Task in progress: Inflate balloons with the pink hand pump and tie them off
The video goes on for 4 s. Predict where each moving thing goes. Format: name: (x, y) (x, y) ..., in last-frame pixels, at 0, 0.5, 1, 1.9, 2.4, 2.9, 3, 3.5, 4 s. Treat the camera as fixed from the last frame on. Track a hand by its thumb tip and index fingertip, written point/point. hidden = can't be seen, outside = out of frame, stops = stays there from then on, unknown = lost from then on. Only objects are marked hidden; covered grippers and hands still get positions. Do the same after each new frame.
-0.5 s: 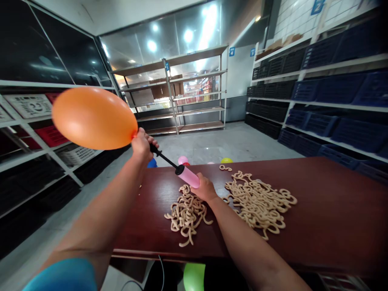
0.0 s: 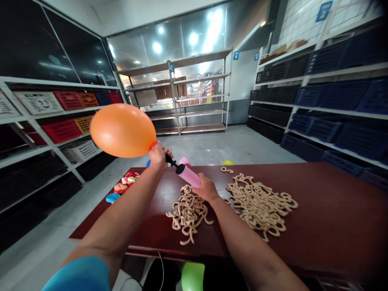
orange balloon: (123, 130) (110, 125) (107, 124) (108, 123) (107, 136) (103, 125) (79, 107) (130, 146) (63, 120)
left hand: (158, 138)/(160, 149) (153, 133)/(153, 144) (152, 134)/(152, 146) (154, 135)/(154, 147) (153, 138)/(154, 149) (149, 136)/(149, 146) (140, 129)/(140, 140) (165, 147)/(166, 157) (140, 130)/(139, 140)

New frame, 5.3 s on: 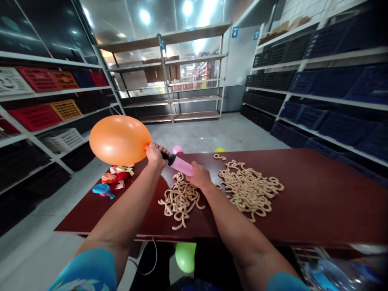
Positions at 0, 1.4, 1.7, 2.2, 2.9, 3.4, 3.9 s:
orange balloon: (120, 140) (178, 145) (198, 143) (192, 141) (164, 138) (179, 141) (181, 144)
pink hand pump: (181, 166) (214, 183) stops
left hand: (155, 140)/(156, 149) (181, 174)/(181, 169) (183, 172)/(185, 172) (175, 163)/(175, 169) (164, 158)/(165, 162) (169, 159)/(172, 163) (175, 162)/(179, 167)
right hand: (188, 175)/(191, 167) (170, 173)/(172, 165) (178, 165)/(175, 166) (176, 170)/(177, 168) (167, 190)/(168, 191) (178, 165)/(181, 166) (181, 164)/(184, 164)

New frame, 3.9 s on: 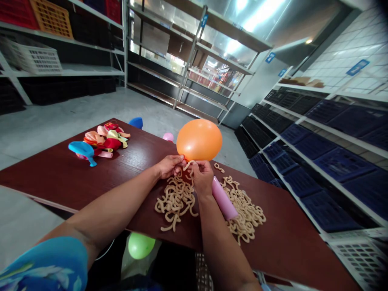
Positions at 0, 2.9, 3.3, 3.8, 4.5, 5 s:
orange balloon: (199, 141) (198, 143) (191, 138) stops
short beige cord: (189, 165) (179, 160) (181, 160) stops
right hand: (193, 162)/(195, 163) (183, 165)/(181, 164) (185, 163)/(182, 161) (184, 162)/(185, 165) (188, 161)/(188, 163) (186, 161)/(185, 158)

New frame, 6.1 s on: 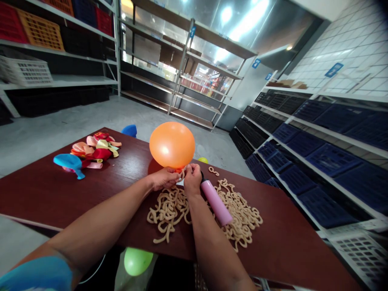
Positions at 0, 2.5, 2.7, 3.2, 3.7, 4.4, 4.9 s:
pink hand pump: (215, 200) (215, 200) (215, 200) (215, 200) (218, 197) (190, 191) (185, 189)
light blue balloon: (68, 162) (141, 165) (169, 171) (178, 162) (151, 154) stops
left hand: (182, 177)/(177, 179) (140, 155)/(138, 155) (171, 164)/(168, 164) (178, 167)/(180, 173) (161, 153)/(163, 153) (160, 156)/(159, 152) (163, 157)/(161, 152)
right hand: (189, 165)/(188, 167) (171, 173)/(174, 161) (171, 172)/(175, 160) (180, 167)/(179, 165) (191, 172)/(195, 166) (194, 205)/(195, 190) (190, 201)/(191, 188)

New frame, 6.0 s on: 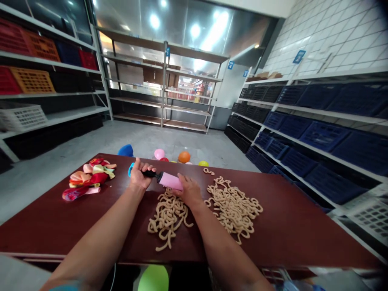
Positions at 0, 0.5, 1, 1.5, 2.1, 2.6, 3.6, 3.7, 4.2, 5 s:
pink hand pump: (170, 180) (176, 175) (178, 177) (175, 175) (177, 178) (175, 176) (178, 176) stops
light blue balloon: (131, 170) (123, 121) (128, 114) (139, 128) (125, 124) (129, 123) (108, 98) (90, 76) (136, 129) (119, 114)
left hand: (140, 157)/(139, 170) (150, 130)/(143, 139) (153, 125)/(146, 135) (159, 136)/(164, 141) (151, 141)/(154, 138) (154, 141)/(150, 143) (145, 127)/(141, 127) (136, 116)/(131, 116) (162, 151)/(159, 151) (155, 142)/(153, 144)
right hand: (172, 190)/(178, 174) (176, 185)/(181, 176) (177, 187)/(182, 180) (176, 185)/(181, 178) (177, 187)/(182, 181) (175, 185)/(180, 179) (176, 185)/(180, 178) (176, 185)/(180, 178) (177, 188)/(182, 181) (178, 188)/(182, 181)

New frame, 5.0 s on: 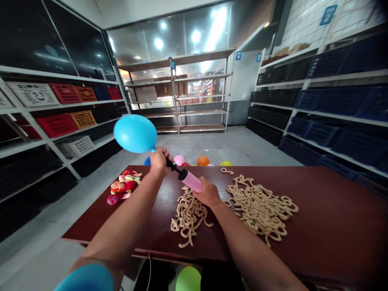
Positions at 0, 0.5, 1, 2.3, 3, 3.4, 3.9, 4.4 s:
light blue balloon: (135, 133) (104, 123) (147, 136) (100, 115) (140, 140) (97, 111) (140, 137) (118, 122)
left hand: (166, 150)/(164, 152) (145, 142)/(142, 143) (175, 155)/(171, 156) (150, 138)/(146, 140) (169, 157)/(166, 159) (144, 138)/(140, 139) (169, 155)/(166, 157) (158, 145)/(155, 147)

